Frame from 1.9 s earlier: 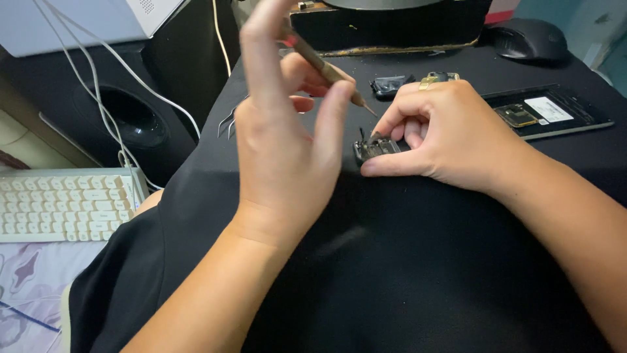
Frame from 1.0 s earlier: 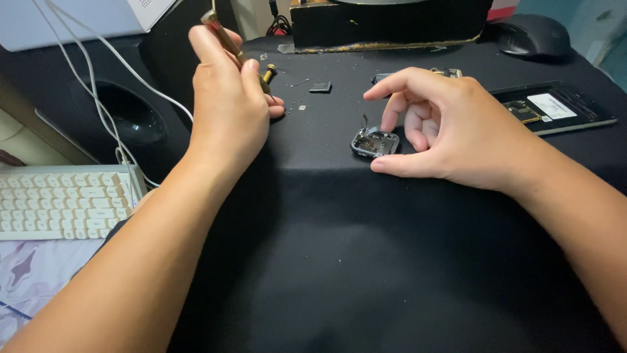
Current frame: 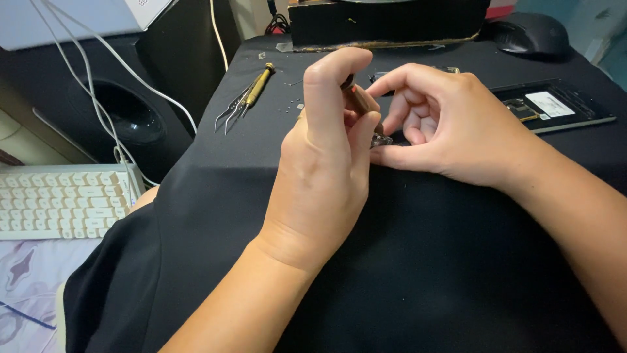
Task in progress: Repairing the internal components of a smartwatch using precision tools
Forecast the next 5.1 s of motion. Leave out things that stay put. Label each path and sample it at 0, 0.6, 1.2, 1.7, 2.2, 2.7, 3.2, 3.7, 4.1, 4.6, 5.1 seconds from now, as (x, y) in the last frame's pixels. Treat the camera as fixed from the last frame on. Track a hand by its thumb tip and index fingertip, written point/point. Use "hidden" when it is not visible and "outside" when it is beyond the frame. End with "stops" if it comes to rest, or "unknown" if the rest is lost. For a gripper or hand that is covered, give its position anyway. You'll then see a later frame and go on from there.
brass screwdriver with red band: (359, 100) (361, 103) hidden hidden hidden (385, 113) (376, 115) (379, 112) (369, 110) (360, 103) (342, 101)
open smartwatch body: (380, 141) (381, 139) hidden hidden hidden hidden (362, 135) (363, 136) (361, 137) (381, 139) (374, 142)
left hand: (360, 125)/(363, 65) (361, 128)/(369, 71) (382, 118)/(411, 83) (388, 105)/(423, 62) (386, 111)/(420, 61) (371, 121)/(412, 43) (368, 128)/(401, 47) (378, 124)/(406, 43) (379, 124)/(380, 37) (369, 124)/(365, 36) (360, 112)/(332, 43)
right hand: (371, 157)/(367, 104) (371, 155)/(368, 102) (387, 150)/(388, 117) (382, 148)/(406, 128) (379, 148)/(385, 123) (377, 150)/(397, 124) (383, 150)/(372, 108) (377, 151)/(372, 112) (375, 149)/(373, 110) (368, 153)/(363, 106) (372, 165)/(364, 102)

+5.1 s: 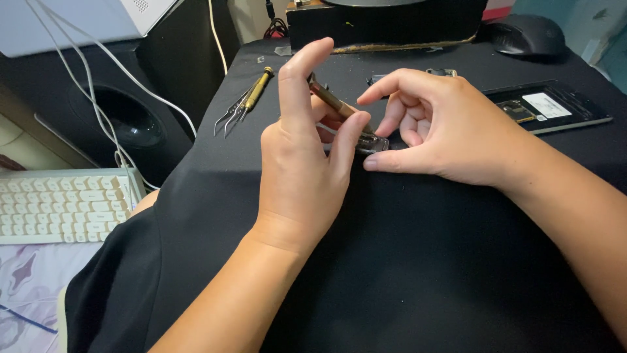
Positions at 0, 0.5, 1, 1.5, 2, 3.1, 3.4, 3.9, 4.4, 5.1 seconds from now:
brass screwdriver with red band: (339, 105) (332, 106) (322, 105) (321, 105) (320, 104) (320, 109) (302, 92) (219, 70) (221, 59) (256, 116)
left hand: (357, 116)/(328, 49) (353, 116)/(319, 54) (345, 111)/(310, 68) (342, 110)/(310, 69) (339, 109)/(312, 79) (338, 106)/(307, 82) (310, 86)/(277, 63) (233, 65)/(215, 60) (236, 54)/(218, 50) (257, 128)/(253, 123)
right hand: (369, 168)/(361, 106) (370, 169)/(360, 106) (369, 172)/(359, 105) (368, 171)/(358, 104) (370, 170)/(359, 104) (369, 169)/(359, 107) (374, 160)/(358, 101) stops

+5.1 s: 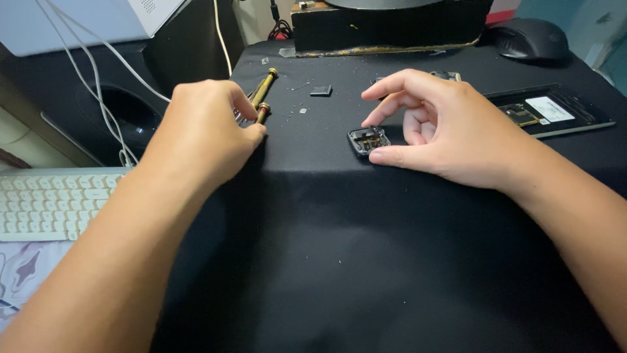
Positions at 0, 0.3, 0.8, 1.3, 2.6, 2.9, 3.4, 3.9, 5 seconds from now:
brass screwdriver with red band: (261, 115) (248, 137) stops
curved metal tweezers: (242, 114) (251, 97) (219, 33) (263, 115) (305, 77) (309, 77) (307, 78) (327, 77) (348, 122)
left hand: (261, 127)/(257, 122) (240, 101)/(243, 117) (212, 59)/(213, 57) (299, 105)/(284, 107) (324, 93)/(313, 71) (326, 94)/(316, 70) (326, 97)/(314, 71) (341, 104)/(335, 77) (351, 132)/(349, 124)

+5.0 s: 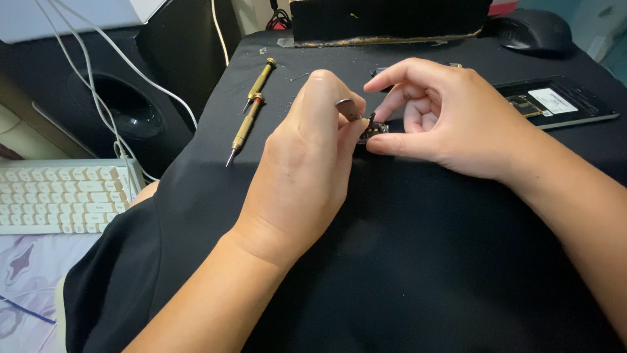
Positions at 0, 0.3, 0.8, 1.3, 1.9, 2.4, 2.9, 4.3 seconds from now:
brass screwdriver with red band: (245, 127) (245, 127) (245, 127) (245, 127) (245, 127) (245, 127) (260, 109) (329, 68)
curved metal tweezers: (350, 110) (351, 121) (312, 85) (277, 68) (245, 68) (239, 80) (225, 106) (225, 106)
open smartwatch body: (373, 132) (373, 133) (371, 134) (370, 134) (371, 134) (366, 135) (365, 139) (363, 141)
thin black watch component: (371, 120) (372, 120) (328, 95) (321, 92) stops
left hand: (351, 123)/(350, 114) (349, 119)/(354, 120) (310, 91)/(308, 83) (292, 80)/(281, 65) (257, 74)/(253, 71) (236, 87)/(237, 84) (238, 133)/(224, 156) (329, 96)/(324, 7)
right hand: (371, 146)/(366, 93) (371, 149)/(365, 91) (374, 147)/(368, 90) (376, 152)/(367, 89) stops

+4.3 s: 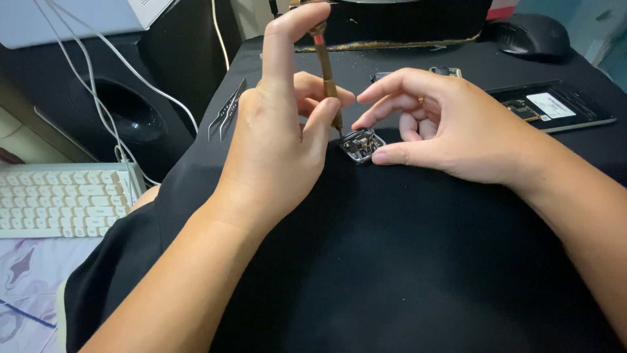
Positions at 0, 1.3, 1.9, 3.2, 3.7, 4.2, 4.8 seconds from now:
brass screwdriver with red band: (327, 76) (319, 85) (309, 86) (267, 54) (309, 76) (312, 77) (322, 74)
left hand: (328, 102)/(323, 14) (332, 103)/(305, 33) (325, 99)/(283, 23) (281, 57)/(254, 35) (321, 87)/(290, 20) (326, 91)/(293, 22) (337, 93)/(316, 15)

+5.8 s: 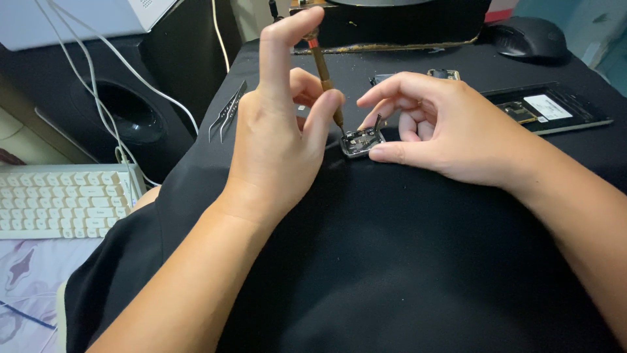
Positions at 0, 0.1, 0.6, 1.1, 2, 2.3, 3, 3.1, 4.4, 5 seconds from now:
brass screwdriver with red band: (324, 76) (324, 75) (331, 77) (323, 79) (239, 57) (241, 55) (239, 115) (230, 131) stops
curved metal tweezers: (228, 111) (228, 111) (228, 111) (228, 111) (228, 111) (228, 111) (228, 111) (243, 95) (309, 79) (320, 78)
left hand: (330, 96)/(312, 16) (330, 92)/(316, 18) (326, 93)/(326, 12) (331, 105)/(307, 13) (251, 63)/(235, 50) (247, 58)/(236, 44) (243, 121)/(229, 110) (231, 102)/(228, 108) (342, 116)/(319, 93) (342, 121)/(326, 91)
right hand: (372, 155)/(358, 107) (372, 154)/(358, 109) (373, 155)/(357, 108) (372, 155)/(358, 109) (372, 163)/(361, 117) (371, 163)/(361, 117) (372, 167)/(360, 119) (374, 171)/(359, 117) (369, 175)/(356, 115) (369, 174)/(355, 116)

